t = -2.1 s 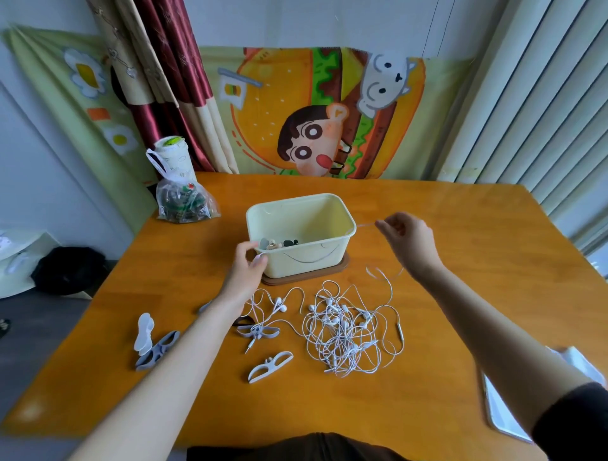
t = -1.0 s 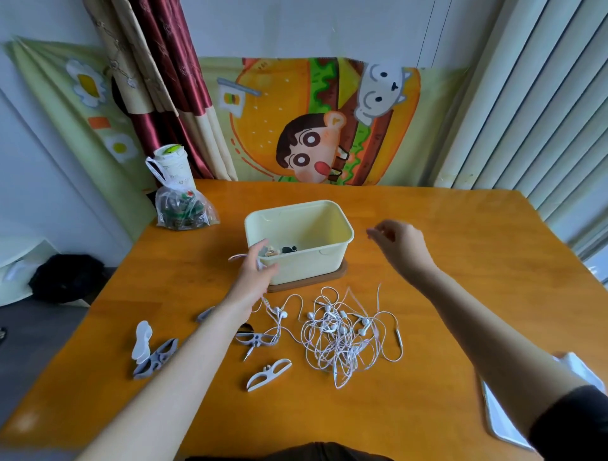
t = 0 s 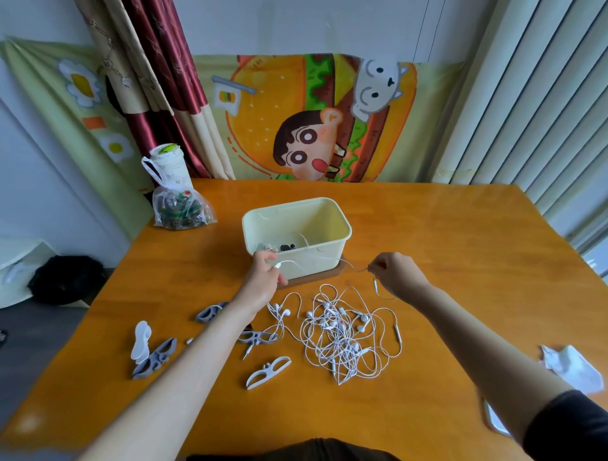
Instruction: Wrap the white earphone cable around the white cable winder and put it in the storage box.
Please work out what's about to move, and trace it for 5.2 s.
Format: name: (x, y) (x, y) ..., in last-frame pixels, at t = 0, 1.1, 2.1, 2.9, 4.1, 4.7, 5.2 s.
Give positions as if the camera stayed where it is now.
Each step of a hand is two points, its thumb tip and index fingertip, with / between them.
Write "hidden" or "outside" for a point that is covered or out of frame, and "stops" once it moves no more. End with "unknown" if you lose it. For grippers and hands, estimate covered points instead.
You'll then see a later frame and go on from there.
white cable winder: (269, 373) (269, 373) (269, 373) (269, 373) (274, 363) (298, 308) (303, 309)
white earphone cable: (342, 262) (368, 295) (323, 306) (331, 297) (316, 299) (307, 306) (306, 303)
white earphones with loose earbuds: (276, 315) (199, 351) (211, 347) (232, 330) (204, 357) stops
left hand: (275, 269)/(283, 260) (270, 317)/(276, 327) (294, 321)/(300, 326) (240, 302)/(243, 303) (277, 368)/(272, 372) (307, 309)/(313, 314) (300, 293)/(320, 310)
right hand: (369, 264)/(371, 267) (378, 289)/(380, 296) (330, 292)/(323, 302) (338, 285)/(331, 297) (317, 295)/(316, 302) (309, 302)/(310, 309) (305, 297)/(309, 306)

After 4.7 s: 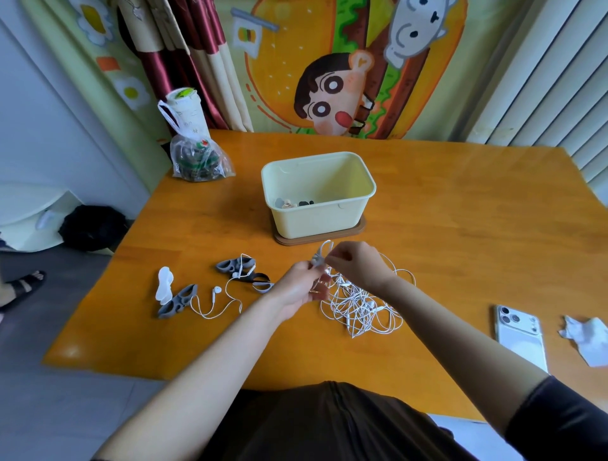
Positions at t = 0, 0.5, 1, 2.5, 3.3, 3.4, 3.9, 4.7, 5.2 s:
white cable winder: (318, 260) (323, 261) (323, 257) (318, 250) (327, 248) (327, 251) (321, 253) (328, 270) (324, 242)
white earphone cable: (326, 260) (325, 257) (324, 255) (321, 251) (329, 251) (329, 253) (325, 258) (334, 260) (329, 242)
left hand: (326, 263)/(332, 268) (320, 247)/(339, 265) (316, 247)/(332, 263) (312, 238)/(326, 258) (328, 246)/(332, 243) (333, 248)/(333, 249) (327, 254)/(326, 251) (330, 270)/(336, 267) (322, 241)/(329, 235)
right hand: (329, 257)/(329, 263) (325, 252)/(328, 261) (327, 251)/(329, 261) (329, 244)/(327, 241) (337, 248)/(330, 259) (337, 251)/(331, 260) (332, 257)/(333, 267) (345, 241)/(345, 242) (338, 247)/(339, 259)

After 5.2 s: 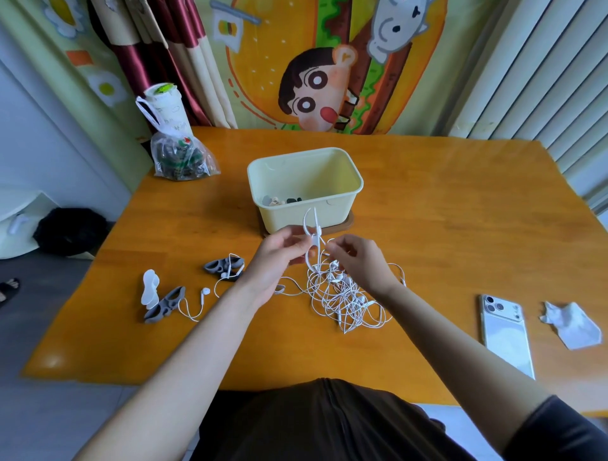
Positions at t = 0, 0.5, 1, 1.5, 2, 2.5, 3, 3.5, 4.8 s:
white cable winder: (313, 240) (301, 226) (310, 254) (324, 268) (311, 227) (318, 249) (342, 265) (342, 263) (317, 246)
white earphone cable: (318, 239) (305, 230) (315, 252) (327, 265) (315, 229) (322, 247) (346, 260) (346, 260) (319, 247)
left hand: (312, 238)/(319, 232) (299, 225)/(301, 220) (312, 257)/(313, 249) (323, 265)/(332, 262) (309, 229)/(314, 222) (318, 253)/(319, 246) (345, 266)/(346, 262) (340, 259)/(348, 254) (315, 247)/(318, 243)
right hand: (328, 244)/(329, 256) (317, 253)/(310, 262) (328, 245)/(330, 253) (339, 239)/(341, 250) (329, 253)/(324, 271) (339, 238)/(331, 249) (358, 235)/(355, 240) (359, 236)/(356, 244) (325, 244)/(320, 258)

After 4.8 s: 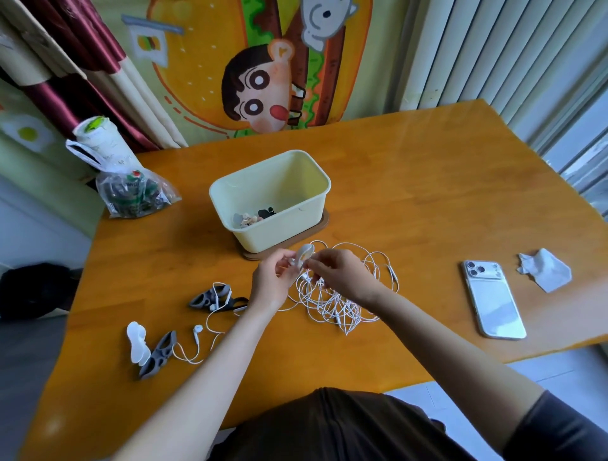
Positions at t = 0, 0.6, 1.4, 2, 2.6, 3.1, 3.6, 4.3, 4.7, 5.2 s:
white cable winder: (300, 259) (289, 301) (298, 263) (327, 269) (362, 280) (323, 255) (283, 270) (321, 277) (320, 246) (301, 231)
white earphone cable: (303, 260) (293, 295) (301, 263) (333, 271) (367, 276) (326, 254) (287, 269) (323, 272) (324, 243) (305, 230)
left hand: (299, 260)/(301, 256) (288, 302)/(290, 296) (295, 263)/(300, 255) (325, 274)/(326, 270) (361, 287)/(361, 276) (321, 260)/(323, 248) (281, 274)/(281, 265) (315, 287)/(317, 269) (318, 252)/(326, 231) (299, 233)/(297, 218)
right hand: (309, 258)/(306, 272) (308, 276)/(303, 283) (315, 282)/(312, 300) (342, 288)/(341, 304) (368, 261)/(377, 264) (340, 267)/(347, 289) (307, 267)/(310, 286) (339, 231)/(336, 240) (335, 237)/(333, 251) (319, 258)/(317, 274)

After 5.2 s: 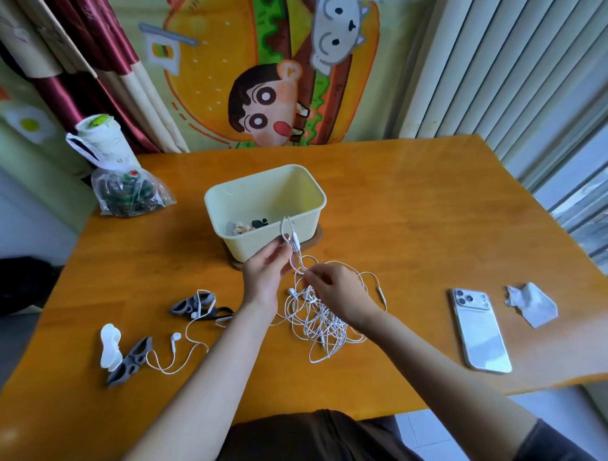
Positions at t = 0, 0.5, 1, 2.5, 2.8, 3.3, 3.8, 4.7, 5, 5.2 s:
white cable winder: (292, 243) (300, 272) (291, 249) (307, 288) (308, 287) (299, 254) (256, 238) (272, 240) (288, 267) (305, 279)
white earphone cable: (295, 242) (304, 270) (295, 246) (310, 286) (312, 287) (303, 252) (258, 235) (275, 241) (292, 265) (308, 277)
left hand: (290, 245)/(289, 231) (295, 277)/(300, 266) (288, 251)/(294, 234) (301, 296)/(310, 282) (305, 290)/(314, 279) (295, 255)/(304, 238) (254, 241)/(255, 231) (268, 243)/(270, 232) (288, 266)/(291, 253) (305, 282)/(311, 271)
right hand: (308, 273)/(304, 289) (327, 249)/(322, 262) (311, 269)/(307, 287) (329, 251)/(325, 262) (331, 252)/(326, 265) (310, 271)/(304, 288) (312, 291)/(309, 307) (288, 267)/(283, 276) (307, 255)/(306, 262) (316, 248)/(318, 252)

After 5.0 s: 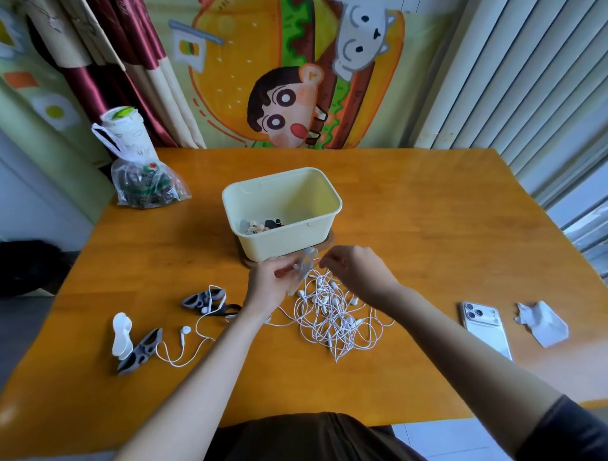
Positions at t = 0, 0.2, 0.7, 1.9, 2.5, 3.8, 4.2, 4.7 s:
white cable winder: (303, 269) (320, 283) (324, 271) (326, 281) (281, 248) (289, 241) (278, 258) (309, 280)
white earphone cable: (307, 267) (323, 281) (327, 271) (329, 280) (283, 247) (289, 238) (280, 258) (312, 280)
left hand: (303, 268)/(307, 256) (320, 285)/(327, 274) (320, 273)/(327, 260) (323, 283)/(333, 271) (278, 252)/(278, 241) (284, 244)/(291, 228) (274, 262)/(271, 251) (306, 284)/(311, 272)
right hand: (323, 258)/(321, 265) (332, 253)/(333, 256) (329, 260)/(333, 274) (337, 260)/(333, 259) (303, 284)/(303, 298) (312, 268)/(310, 289) (299, 280)/(295, 297) (314, 254)/(315, 266)

